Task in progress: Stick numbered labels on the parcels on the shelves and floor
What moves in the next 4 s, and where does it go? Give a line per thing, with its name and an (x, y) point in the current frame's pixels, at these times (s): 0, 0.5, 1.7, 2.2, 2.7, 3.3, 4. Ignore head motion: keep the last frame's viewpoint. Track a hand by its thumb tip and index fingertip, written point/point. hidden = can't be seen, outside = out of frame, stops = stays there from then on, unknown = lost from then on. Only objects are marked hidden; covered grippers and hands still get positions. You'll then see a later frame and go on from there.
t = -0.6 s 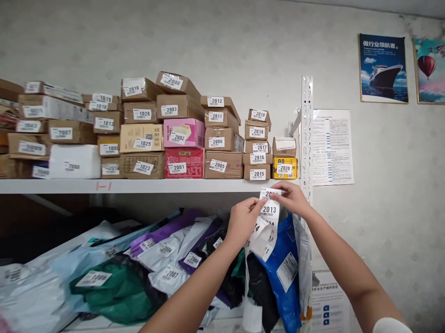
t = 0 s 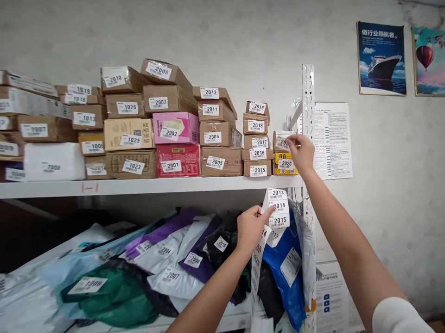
strip of numbered labels: (276, 213) (260, 229) outside (242, 328) (268, 304) (243, 294) (235, 311)
label numbered 2013: (277, 194) (261, 209) hidden (257, 298) (282, 285) (256, 270) hidden
label numbered 2014: (278, 207) (262, 225) hidden (248, 315) (272, 298) (248, 283) (247, 284)
label numbered 2015: (279, 221) (260, 239) hidden outside (263, 312) (240, 300) (239, 300)
green plastic mailer bag: hidden hidden (252, 245) (256, 234) stops
left hand: (274, 206)/(262, 224) (252, 225)/(249, 237) (234, 259)/(237, 262) (250, 259)/(261, 249) (248, 262)/(249, 269) (255, 270)/(256, 269) (257, 267)/(260, 261)
right hand: (287, 141)/(284, 143) (289, 135)/(288, 127) (345, 317)/outside (253, 302)/(255, 304) (279, 284)/(280, 281) (251, 270)/(251, 279) (244, 292)/(245, 311)

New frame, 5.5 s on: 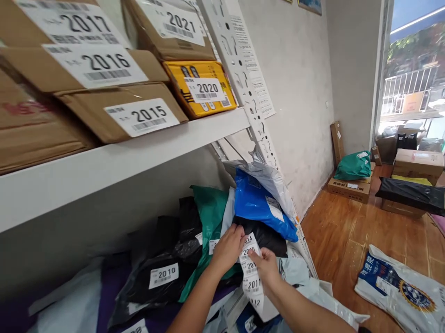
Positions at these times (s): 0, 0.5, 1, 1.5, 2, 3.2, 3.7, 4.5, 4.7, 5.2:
strip of numbered labels: (251, 268) (267, 267) (274, 250) (273, 254) (279, 278) (267, 255) (268, 258) (305, 326) (312, 325) (311, 317)
label numbered 2015: (249, 253) (263, 252) (270, 233) (272, 236) (250, 213) (262, 194) (252, 217) stops
label numbered 2012: (251, 268) (267, 270) (273, 250) (273, 254) (271, 262) (263, 232) (276, 257) (300, 305) (305, 305) (305, 299)
label numbered 2011: (253, 285) (273, 282) (278, 261) (278, 269) (279, 277) (265, 245) (267, 249) (305, 329) (312, 326) (312, 319)
second label numbered 2012: hidden hidden hidden hidden (285, 288) (266, 258) (268, 264) hidden hidden hidden
left hand: (243, 235)/(244, 238) (245, 238)/(253, 238) (271, 229)/(268, 228) (270, 235)/(266, 249) (266, 267)/(268, 276) (254, 233)/(256, 237) (258, 236)/(259, 244) (289, 304)/(297, 315) (302, 304)/(306, 317) (301, 294)/(305, 314)
right hand: (248, 251)/(254, 262) (268, 256)/(262, 260) (277, 230)/(273, 235) (273, 234)/(274, 234) (245, 215)/(252, 209) (263, 191)/(270, 187) (253, 217)/(259, 212) (303, 300)/(303, 306) (303, 306)/(304, 305) (304, 297)/(308, 298)

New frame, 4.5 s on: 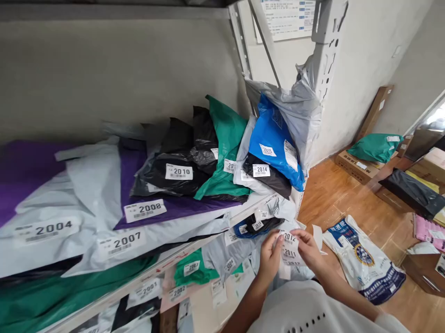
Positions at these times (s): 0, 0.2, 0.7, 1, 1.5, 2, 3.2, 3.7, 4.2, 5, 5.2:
strip of numbered labels: (289, 252) (293, 252) (291, 246) (305, 257) outside outside hidden outside outside outside outside
label numbered 2012: (289, 238) (292, 239) (289, 234) (284, 218) (292, 204) hidden hidden hidden hidden hidden hidden
label numbered 2011: (289, 253) (293, 253) (291, 247) (295, 246) outside outside hidden outside outside outside outside
second label numbered 2012: hidden hidden hidden (304, 253) outside outside hidden outside outside outside outside
label numbered 2009: hidden hidden hidden (309, 265) hidden hidden hidden hidden hidden outside outside
left hand: (282, 234)/(285, 243) (290, 238)/(289, 245) (288, 230)/(285, 242) (298, 241)/(294, 257) outside outside unknown
right hand: (294, 236)/(290, 239) (291, 239)/(290, 238) (290, 232)/(292, 233) (287, 214)/(288, 217) (285, 205)/(288, 205) (288, 294)/(288, 283) unknown

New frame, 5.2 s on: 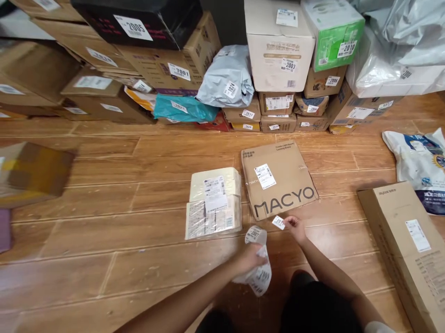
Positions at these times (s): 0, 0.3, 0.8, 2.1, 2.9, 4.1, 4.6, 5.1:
strip of numbered labels: (258, 266) (238, 288) (233, 266) (206, 287) (188, 313) hidden hidden hidden
label numbered 2011: (279, 222) (291, 211) hidden hidden hidden hidden hidden hidden
second label numbered 2012: (262, 253) (243, 274) (239, 253) (217, 257) (221, 242) hidden hidden hidden
label numbered 2009: (262, 276) (238, 299) (236, 270) hidden hidden hidden hidden hidden
label numbered 2010: (260, 274) (251, 276) (233, 281) (206, 291) hidden hidden hidden hidden
left hand: (267, 261)/(264, 261) (247, 280)/(244, 284) (233, 257)/(237, 258) (213, 272)/(214, 275) outside/(188, 320) unknown
right hand: (280, 222)/(283, 225) (287, 211)/(292, 211) (246, 247)/(243, 237) (218, 255)/(220, 257) (212, 240)/(228, 244) unknown

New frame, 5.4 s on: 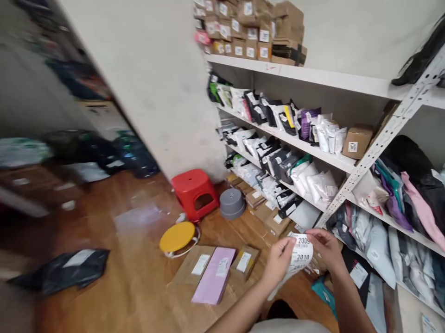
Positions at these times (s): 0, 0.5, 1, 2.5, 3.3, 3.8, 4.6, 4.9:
strip of numbered labels: (300, 253) (283, 175) (265, 128) (228, 92) (228, 94) (229, 95) (238, 86) (246, 85)
label numbered 2009: (302, 241) (284, 166) (270, 84) (282, 57) hidden hidden (253, 47) (253, 47)
label numbered 2010: (301, 258) (283, 170) (267, 112) (228, 80) (227, 83) (228, 84) (243, 59) (249, 45)
left hand: (299, 237)/(301, 250) (284, 162)/(281, 173) (271, 112)/(268, 119) (229, 78)/(236, 91) (228, 81)/(234, 93) (230, 83)/(236, 94) (241, 52)/(247, 62) (243, 45)/(255, 49)
right hand: (308, 237)/(306, 237) (287, 165)/(288, 168) (276, 84)/(275, 89) (284, 48)/(290, 46) (271, 42)/(294, 37) (271, 45)/(293, 33) (244, 55)/(251, 59) (254, 43)/(255, 45)

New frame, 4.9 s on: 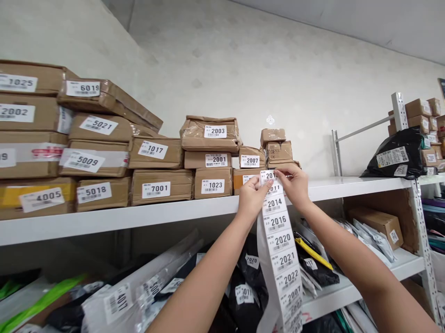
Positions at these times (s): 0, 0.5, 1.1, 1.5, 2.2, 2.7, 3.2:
strip of numbered labels: (280, 242) (288, 250) (285, 254) (284, 253) (268, 244) (256, 223) (269, 228)
label numbered 2010: (268, 176) (276, 156) (278, 155) (277, 155) (275, 156) (275, 156) hidden
left hand: (278, 178)/(269, 178) (283, 195)/(269, 208) (281, 201)/(265, 216) (281, 204)/(264, 220) (272, 184)/(271, 185) (256, 166)/(253, 176) (255, 160)/(251, 172)
right hand: (274, 171)/(272, 173) (278, 151)/(278, 150) (280, 153)/(280, 147) (278, 156)/(287, 145) (272, 186)/(276, 182) (266, 169)/(271, 165) (260, 162)/(262, 163)

